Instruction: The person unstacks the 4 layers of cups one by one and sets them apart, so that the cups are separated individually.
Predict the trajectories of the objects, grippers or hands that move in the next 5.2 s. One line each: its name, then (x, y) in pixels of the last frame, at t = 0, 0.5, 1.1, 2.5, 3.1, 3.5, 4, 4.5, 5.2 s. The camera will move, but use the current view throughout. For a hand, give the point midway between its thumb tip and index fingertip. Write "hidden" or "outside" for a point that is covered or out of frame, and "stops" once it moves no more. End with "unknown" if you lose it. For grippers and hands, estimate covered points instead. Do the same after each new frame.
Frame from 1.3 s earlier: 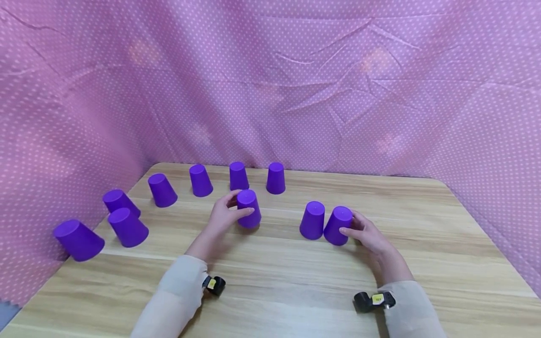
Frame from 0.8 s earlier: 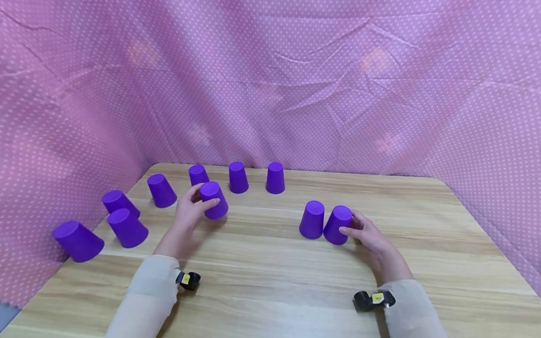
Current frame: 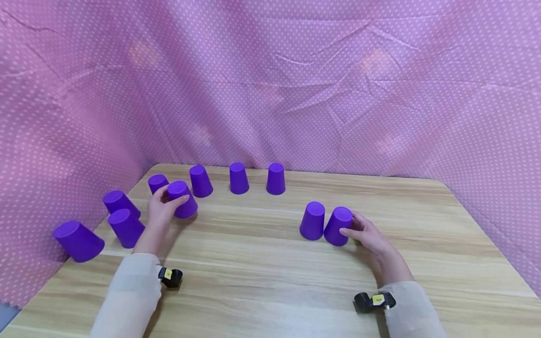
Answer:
left hand: (175, 190) (168, 193) (166, 196) (166, 184) (180, 177) (208, 182) (243, 187) (272, 196) (302, 208)

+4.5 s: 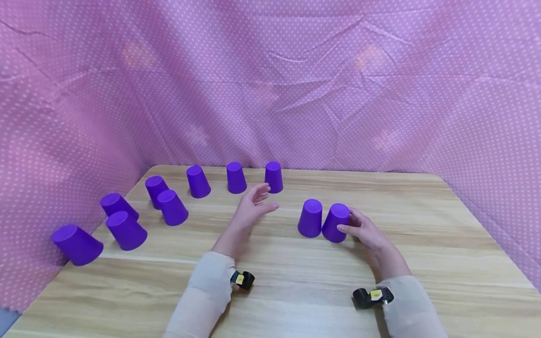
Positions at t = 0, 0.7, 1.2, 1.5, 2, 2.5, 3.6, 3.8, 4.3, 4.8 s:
purple plastic cup: (310, 218) (310, 218) (310, 218) (311, 218) (298, 215) (267, 206) (217, 197) stops
left hand: (269, 194) (299, 206) (309, 210) (309, 210) (295, 206) (265, 197) (211, 189) stops

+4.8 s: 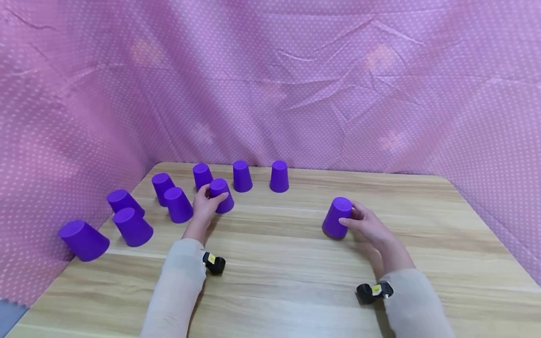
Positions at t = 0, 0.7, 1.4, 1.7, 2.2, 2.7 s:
purple plastic cup: (337, 218) (294, 193) (264, 193) (258, 196) stops
right hand: (337, 211) (292, 188) (260, 185) (254, 190) stops

